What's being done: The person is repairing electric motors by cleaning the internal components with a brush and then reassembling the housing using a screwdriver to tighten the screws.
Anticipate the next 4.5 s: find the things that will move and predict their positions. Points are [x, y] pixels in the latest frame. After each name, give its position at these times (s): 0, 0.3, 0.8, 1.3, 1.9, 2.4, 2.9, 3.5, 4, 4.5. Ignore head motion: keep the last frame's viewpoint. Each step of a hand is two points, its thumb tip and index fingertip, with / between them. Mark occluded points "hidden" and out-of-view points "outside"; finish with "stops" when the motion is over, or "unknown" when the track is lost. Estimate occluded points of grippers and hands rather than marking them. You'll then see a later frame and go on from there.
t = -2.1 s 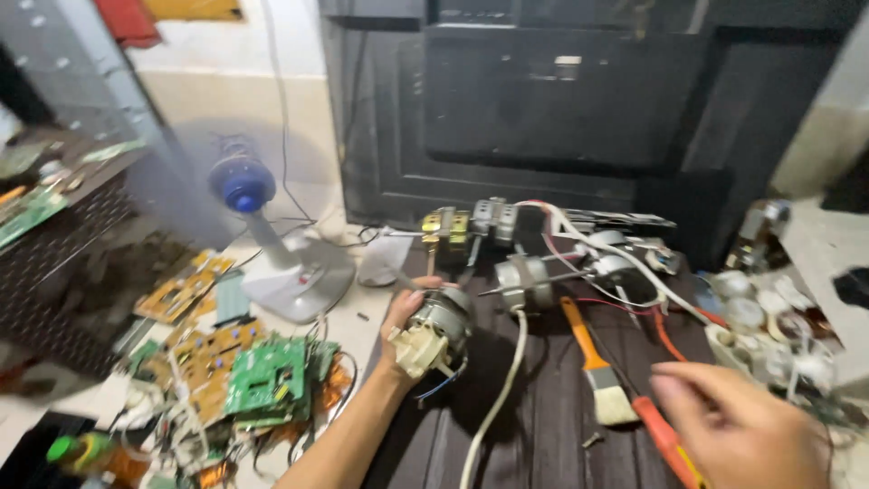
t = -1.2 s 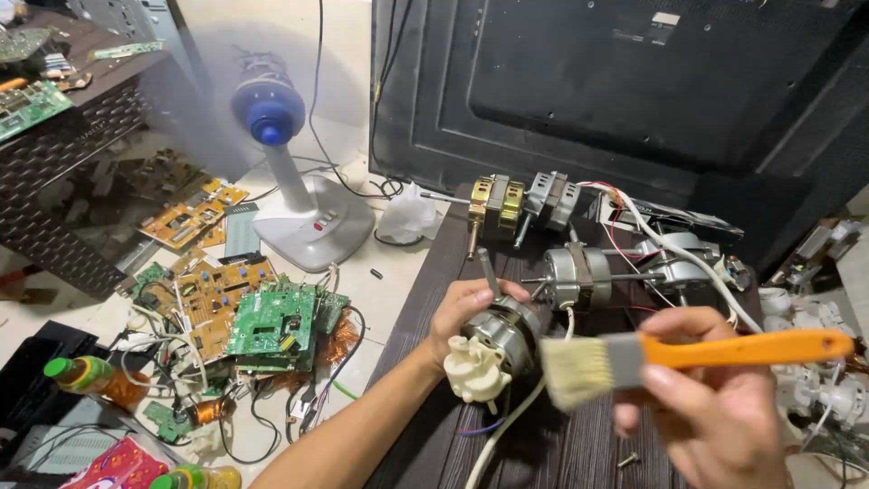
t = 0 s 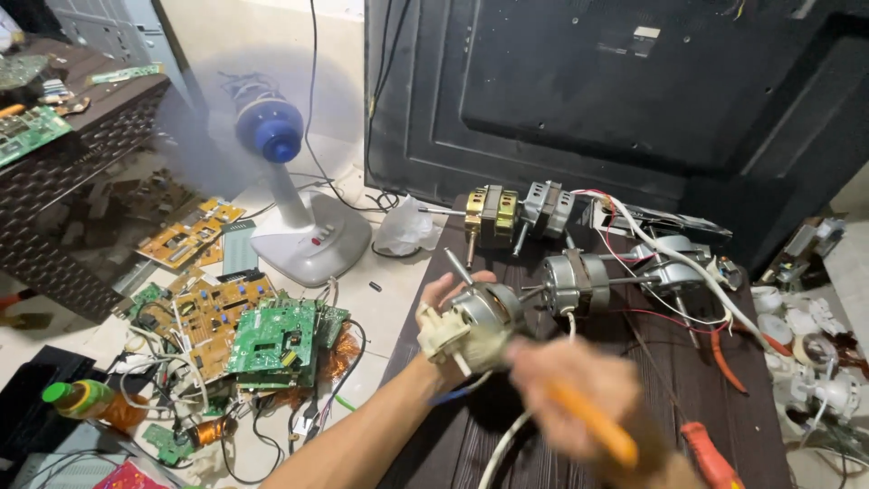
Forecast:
silver fan motor with white plastic gearbox: [475, 326] [474, 315] [477, 298] [490, 299] [495, 296] [495, 302] [478, 295] [482, 303] [482, 303] [515, 313]
paintbrush with orange handle: [559, 391] [601, 341] [538, 410] [629, 371] [573, 412] [524, 447] [713, 413] [754, 418] [819, 485] [819, 485]
left hand: [448, 277]/[490, 273] [446, 274]/[490, 268] [425, 264]/[484, 255] [430, 262]/[491, 255] [431, 269]/[505, 256] [440, 273]/[505, 259] [428, 268]/[501, 262] [439, 268]/[492, 268] [444, 275]/[491, 259] [482, 298]/[518, 306]
right hand: [537, 375]/[528, 353] [557, 344]/[550, 329] [533, 408]/[529, 394] [579, 351]/[576, 335] [540, 383]/[528, 362] [507, 417]/[515, 380] [598, 377]/[585, 359] [659, 395]/[635, 368] [550, 373]/[549, 351] [548, 356]/[546, 351]

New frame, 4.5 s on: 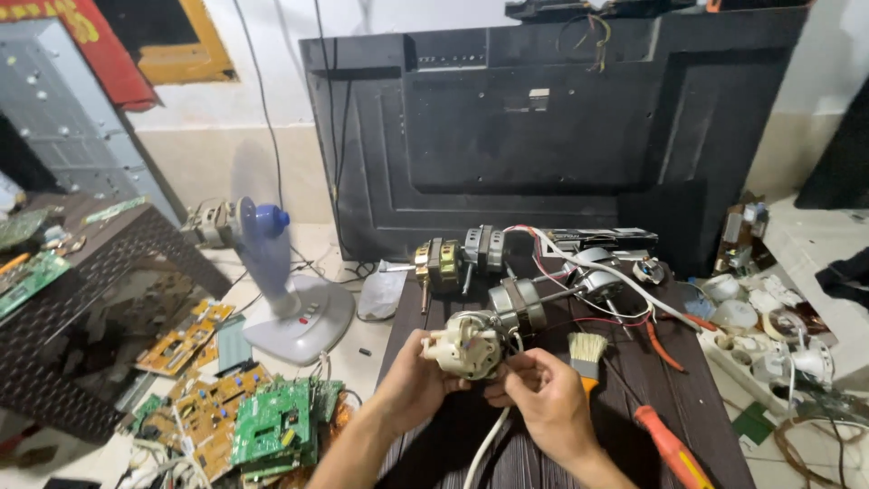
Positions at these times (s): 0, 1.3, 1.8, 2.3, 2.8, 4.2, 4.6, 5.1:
silver fan motor with white plastic gearbox: [470, 345] [463, 404] [508, 432] [507, 443] [510, 446] [510, 446] [520, 459] [539, 449]
small metal screw: [600, 458] [600, 458] [600, 474] [575, 478] outside outside outside [586, 488]
left hand: [433, 336]/[469, 337] [478, 447]/[448, 360] [517, 481]/[525, 397] outside/[534, 417] outside outside outside outside
right hand: [500, 376]/[499, 372] [637, 470]/[619, 455] [619, 488]/[614, 480] outside/[577, 481] outside outside outside outside/[585, 487]

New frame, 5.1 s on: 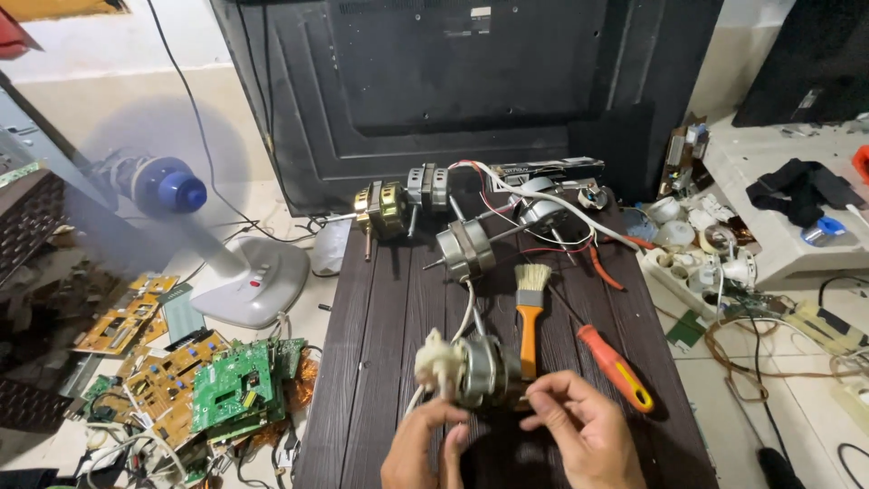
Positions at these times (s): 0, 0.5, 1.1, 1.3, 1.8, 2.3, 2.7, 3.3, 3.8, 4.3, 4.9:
silver fan motor with white plastic gearbox: [471, 369] [509, 345] [527, 339] [514, 330] [495, 316] [489, 322] [491, 319] [487, 320] [471, 327] stops
small metal screw: [524, 398] [549, 382] [536, 346] [531, 333] [520, 300] [520, 300] [517, 299] hidden hidden hidden hidden
left hand: [460, 434]/[461, 427] [516, 383]/[520, 361] [520, 312]/[526, 302] [495, 300]/[491, 293] [484, 292]/[484, 282] [485, 309]/[483, 299] [480, 304]/[482, 292] [474, 299]/[477, 285] [450, 285]/[449, 266] [451, 283]/[448, 264] [460, 291]/[460, 274]
right hand: [536, 401]/[528, 398] [567, 384]/[552, 388] [561, 365]/[551, 365] [544, 342]/[536, 343] [530, 310]/[530, 306] [536, 305]/[530, 297] [530, 307]/[524, 301] [515, 282]/[504, 268] [485, 294]/[475, 288] [492, 297]/[478, 300] [499, 288]/[488, 297]

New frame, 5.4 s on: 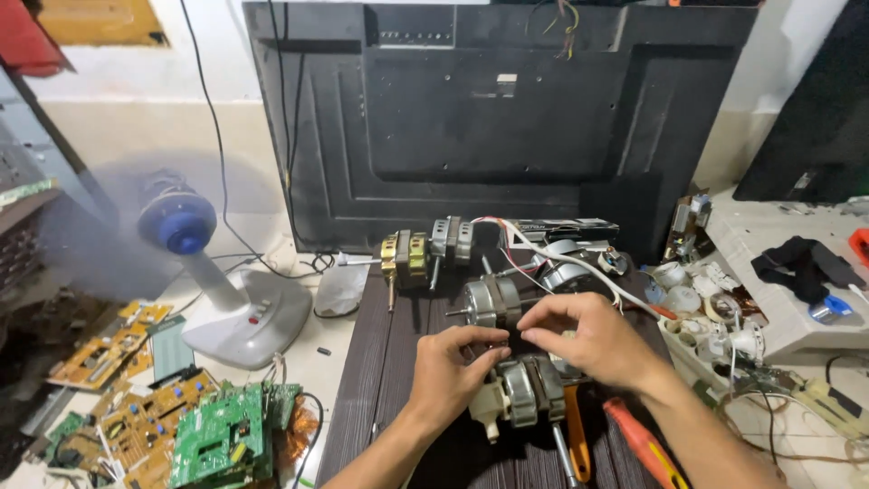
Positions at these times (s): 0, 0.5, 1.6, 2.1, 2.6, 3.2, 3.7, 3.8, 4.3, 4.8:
small metal screw: [516, 336] [523, 350] [530, 357] [534, 359] hidden hidden hidden hidden hidden hidden
left hand: [504, 357]/[504, 336] [519, 360]/[507, 334] [520, 399]/[513, 365] stops
right hand: [533, 339]/[520, 331] [536, 355]/[528, 354] [540, 357]/[536, 362] [544, 359]/[539, 362] [552, 360]/[535, 347] [553, 353]/[540, 357] [551, 349]/[542, 358] [558, 345]/[545, 354] [554, 348]/[541, 357] [549, 349]/[533, 355]

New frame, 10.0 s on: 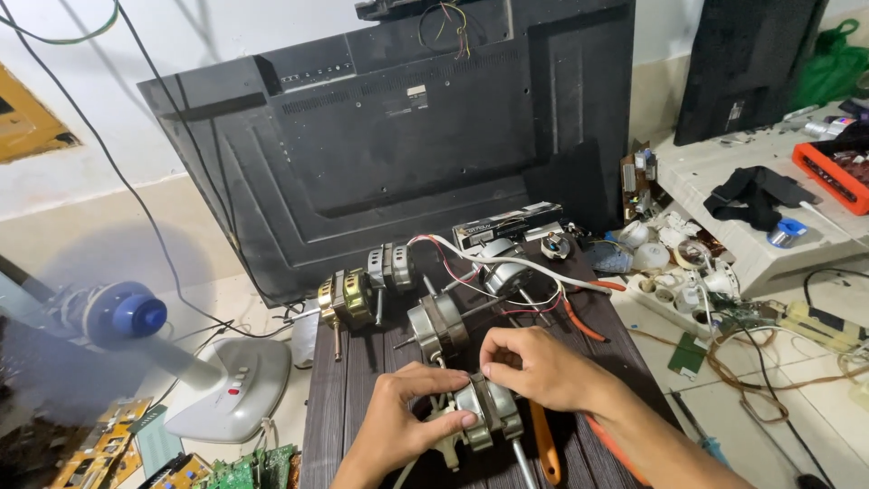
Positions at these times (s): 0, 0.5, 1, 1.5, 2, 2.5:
silver fan motor with white plastic gearbox: [482, 412] [483, 412] [484, 412] [484, 413] [482, 422] [496, 445]
left hand: [475, 422]/[466, 384] [474, 423]/[467, 385] [477, 423]/[467, 384] [477, 423]/[468, 385] [458, 404]/[460, 392] [466, 426]/[475, 403]
right hand: [489, 370]/[492, 375] [490, 371]/[493, 376] [489, 368]/[494, 374] [491, 369]/[496, 376] [510, 335]/[508, 346] [721, 412]/[727, 431]

